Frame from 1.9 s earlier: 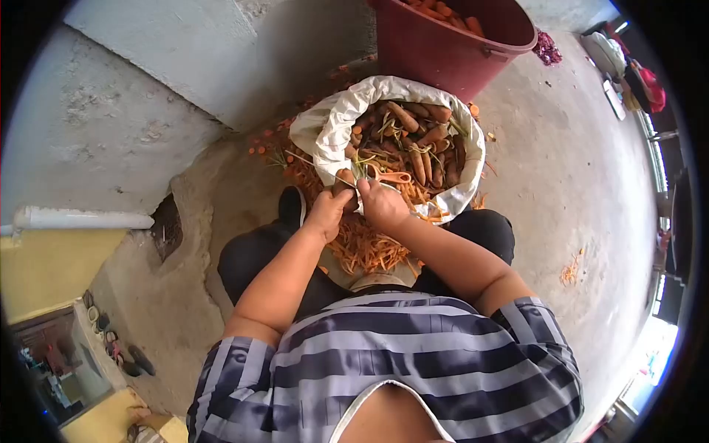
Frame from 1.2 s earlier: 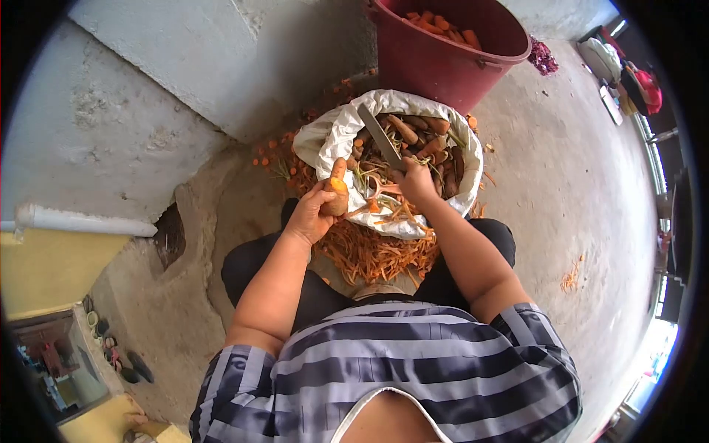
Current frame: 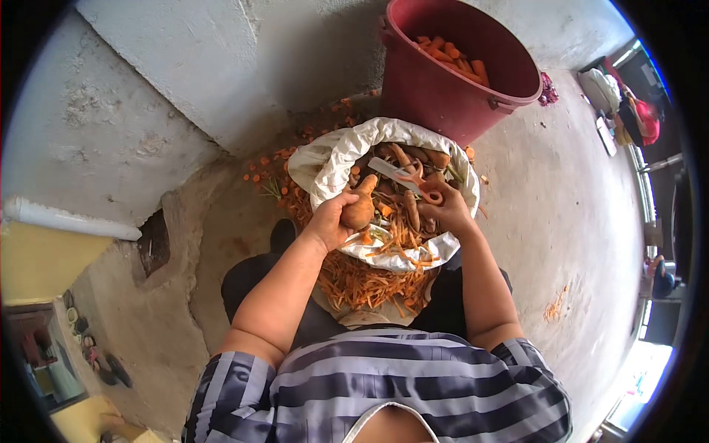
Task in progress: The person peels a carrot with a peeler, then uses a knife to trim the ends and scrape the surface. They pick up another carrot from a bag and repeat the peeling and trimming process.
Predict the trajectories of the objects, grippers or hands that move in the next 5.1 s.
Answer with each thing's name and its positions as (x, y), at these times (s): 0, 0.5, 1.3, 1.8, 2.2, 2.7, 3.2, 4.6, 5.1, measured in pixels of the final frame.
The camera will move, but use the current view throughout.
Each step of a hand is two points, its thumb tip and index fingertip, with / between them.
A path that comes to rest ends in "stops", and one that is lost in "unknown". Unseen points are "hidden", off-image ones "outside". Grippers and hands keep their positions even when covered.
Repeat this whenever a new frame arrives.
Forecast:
thick tapered carrot: (359, 206) (377, 211) (379, 231) (384, 230) (383, 230) (379, 227) (378, 232) (383, 238) (385, 241)
orange Y-shaped peeler: (417, 187) (430, 185) (406, 207) (431, 187) (439, 182) (425, 189) (415, 200) (405, 213) (400, 221)
left hand: (353, 192)/(363, 191) (374, 195)/(385, 198) (377, 208)/(392, 212) (382, 211)/(395, 218) stops
right hand: (424, 198)/(424, 188) (458, 163)/(451, 162) (412, 180)/(413, 183) (444, 163)/(449, 167) (452, 159)/(454, 162) (440, 163)/(440, 168) (423, 173)/(427, 174) (407, 185)/(409, 187) (401, 195)/(403, 196)

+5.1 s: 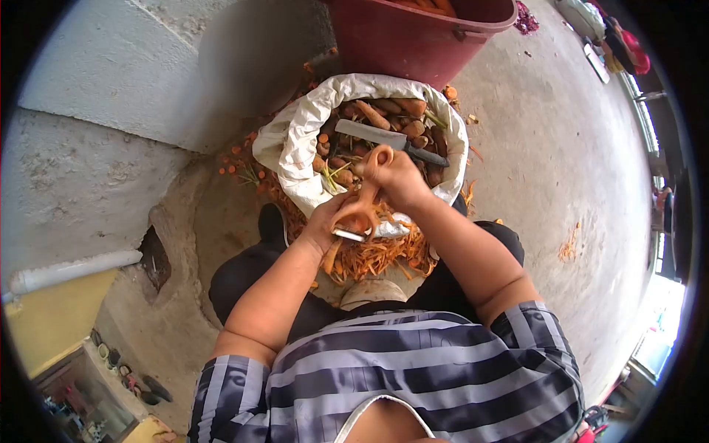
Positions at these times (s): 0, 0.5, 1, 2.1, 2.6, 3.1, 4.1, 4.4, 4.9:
orange Y-shaped peeler: (367, 195) (382, 171) (385, 171) (393, 157) (378, 178) (391, 158) (372, 190) (384, 168) (370, 187)
right hand: (359, 166)/(365, 166) (379, 143)/(385, 141) (388, 139)/(395, 141) (394, 126)/(402, 133) (381, 142)/(386, 145) (398, 125)/(404, 129) (369, 157)/(375, 159) (382, 137)/(388, 140) (369, 151)/(376, 153)

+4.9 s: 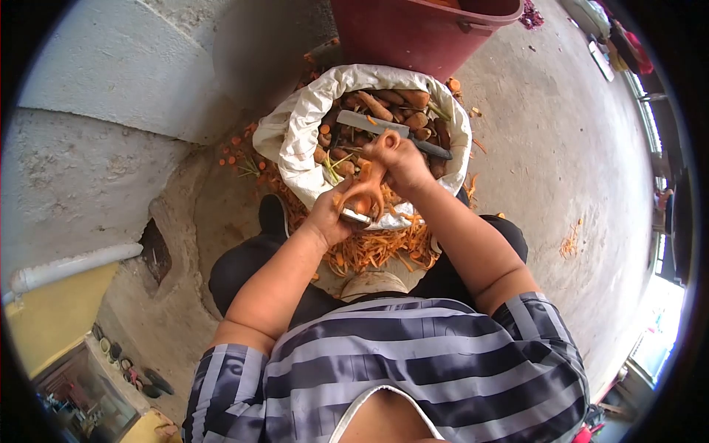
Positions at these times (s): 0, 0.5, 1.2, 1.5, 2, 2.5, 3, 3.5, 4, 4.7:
thick tapered carrot: (359, 202) (361, 209) (359, 202) (359, 203) (357, 206) (362, 215) (365, 207) (360, 208) (358, 204) (347, 190)
orange Y-shaped peeler: (372, 179) (389, 153) (374, 179) (375, 178) (388, 158) (382, 172) (402, 140) (391, 151) (398, 145) hidden
left hand: (348, 179)/(368, 183) (354, 186)/(370, 189) (350, 181)/(367, 179) (354, 179)/(372, 179) (354, 180)/(372, 180) (356, 180)/(376, 182) (358, 186)/(374, 188) (354, 185)/(373, 193) (345, 178)/(370, 188) (346, 189)/(355, 177)
right hand: (371, 142)/(379, 144) (389, 123)/(397, 127) (369, 144)/(375, 146) (372, 144)/(377, 142) (390, 124)/(394, 127) (378, 135)/(383, 135) (405, 108)/(411, 113) (394, 118)/(401, 120) (405, 108)/(407, 112) (408, 145)/(413, 125)

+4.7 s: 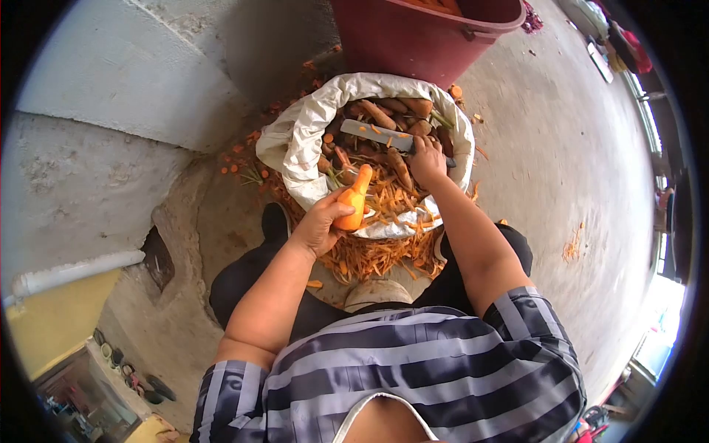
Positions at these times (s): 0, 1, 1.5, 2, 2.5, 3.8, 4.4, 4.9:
thick tapered carrot: (353, 202) (334, 203) (325, 193) (316, 202) (342, 201) (363, 208) (358, 207) (356, 199)
black-handled kitchen knife: (392, 138) (383, 137) (394, 146) (389, 143) (400, 154) (362, 170) (350, 177) (375, 152)
left hand: (352, 201)/(360, 188) (327, 187)/(347, 185) (320, 186)/(328, 180) (311, 184)/(322, 179) (354, 226)/(351, 179) (378, 224)/(368, 200) (375, 217)/(361, 203) (378, 220)/(372, 197)
right hand: (412, 154)/(417, 134) (413, 157)/(414, 150) (345, 179)/(355, 160) (410, 157)/(410, 145) (397, 176)/(406, 171) (368, 233)/(388, 181) (365, 221)/(387, 189) (372, 209)/(389, 165)

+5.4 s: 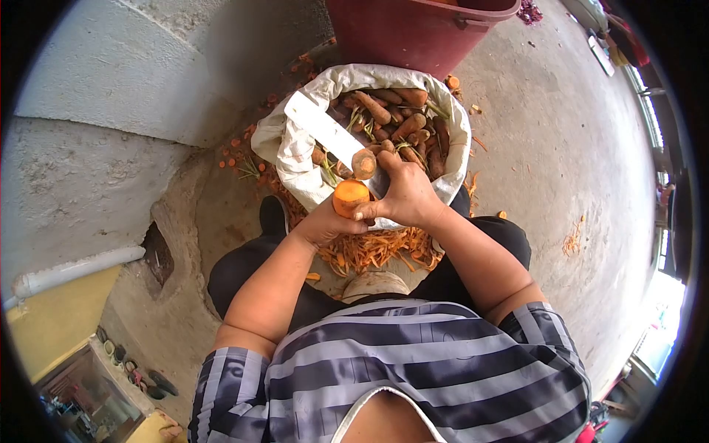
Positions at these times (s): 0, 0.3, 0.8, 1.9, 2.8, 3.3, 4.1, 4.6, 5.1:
thick tapered carrot: (350, 199) (349, 192) (345, 185) (343, 187) (337, 207) (348, 178) (340, 175) (345, 184) (335, 171)
black-handled kitchen knife: (341, 143) (342, 139) (344, 129) (346, 133) (315, 177) (372, 148) (369, 131) (345, 149) (330, 159)
left hand: (366, 229)/(374, 199) (367, 217)/(369, 191) (369, 203)/(365, 182) (348, 178)/(352, 171) (333, 171)/(342, 173) (335, 170)/(342, 166) (350, 193)/(343, 164) (362, 196)/(353, 171) (346, 183)/(339, 164)
right hand: (354, 218)/(378, 165) (349, 204)/(378, 166) (348, 193)/(381, 157) (368, 160)/(379, 159) (336, 227)/(365, 194) (368, 163)/(372, 176) (360, 178)/(395, 164) (358, 183)/(385, 170) (376, 190)/(372, 180)

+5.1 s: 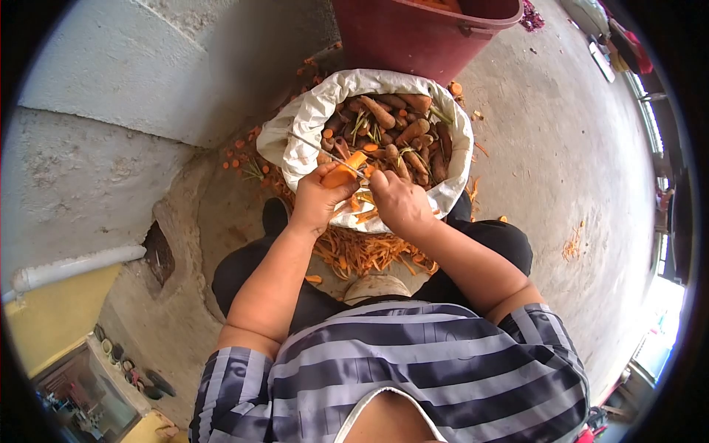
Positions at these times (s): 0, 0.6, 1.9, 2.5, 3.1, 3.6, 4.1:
thick tapered carrot: (342, 173) (345, 176) (348, 177) (352, 181) (331, 85) hidden hidden
black-handled kitchen knife: (338, 161) (347, 150) (364, 140) (374, 149) (423, 142) (388, 160) (377, 162)
left hand: (353, 184)/(346, 166) (359, 185)/(352, 167) (352, 181)/(355, 163) (363, 193)/(358, 167) (324, 71)/(328, 67) (355, 135)/(356, 129) (326, 159)/(326, 154)
right hand: (382, 191)/(379, 182) (374, 185)/(380, 179) (377, 176)/(387, 170) (368, 174)/(383, 189) (416, 142)/(418, 150) (399, 174)/(407, 166) (364, 175)/(363, 166)

